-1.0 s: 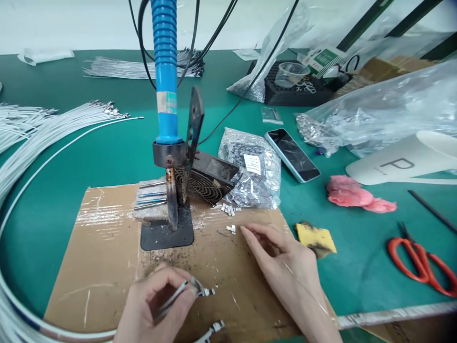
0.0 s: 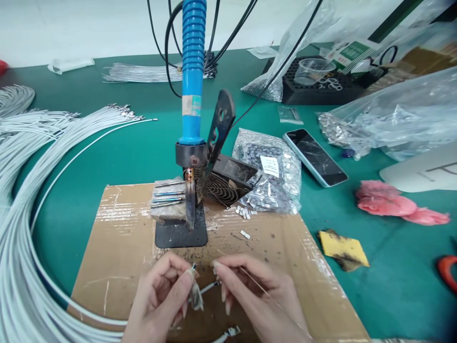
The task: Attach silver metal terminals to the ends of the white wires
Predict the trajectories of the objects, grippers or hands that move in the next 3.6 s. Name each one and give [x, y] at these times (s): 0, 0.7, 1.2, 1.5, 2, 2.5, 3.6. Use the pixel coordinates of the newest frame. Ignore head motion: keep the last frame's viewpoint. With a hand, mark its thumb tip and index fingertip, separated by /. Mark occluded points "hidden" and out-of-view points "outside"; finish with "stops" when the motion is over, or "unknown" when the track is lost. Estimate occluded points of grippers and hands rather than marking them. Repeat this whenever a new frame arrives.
small bunch of white wires: [189, 281] [196, 284] [189, 290] [189, 293] [188, 290] [190, 290] [177, 290]
thin solder wire: [268, 294] [255, 297] [257, 302] [260, 309] [253, 299] [254, 304] hidden
silver metal terminal: [214, 266] [208, 269] [197, 278] [198, 285] [196, 277] [197, 283] [200, 275]
left hand: [197, 267]/[191, 285] [205, 271]/[196, 294] [195, 275]/[189, 297] [196, 279]/[193, 302] [194, 277]/[189, 298] [200, 281]/[188, 296] [197, 270]/[192, 281]
right hand: [211, 262]/[213, 276] [219, 252]/[214, 263] [197, 277]/[186, 277] [200, 282]/[189, 284] [202, 273]/[196, 275] [194, 280]/[194, 289] unknown

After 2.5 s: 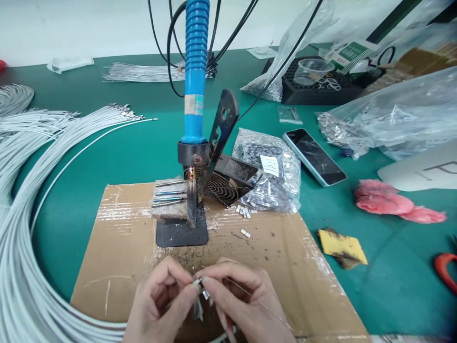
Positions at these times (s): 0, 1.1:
small bunch of white wires: [192, 289] [179, 288]
left hand: [202, 279]/[190, 294] [199, 269]/[194, 280]

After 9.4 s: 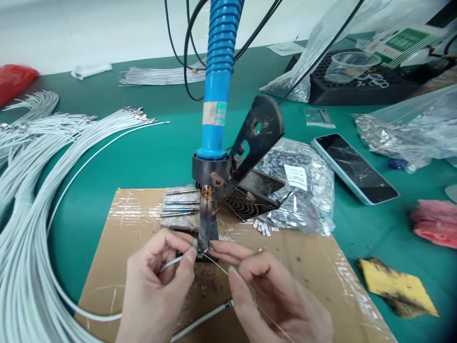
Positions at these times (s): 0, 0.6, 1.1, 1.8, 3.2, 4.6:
right hand: [231, 266]/[236, 293] [228, 265]/[236, 292] [228, 266]/[232, 293] [227, 264]/[232, 291] [223, 267]/[227, 288] [222, 263]/[227, 289]

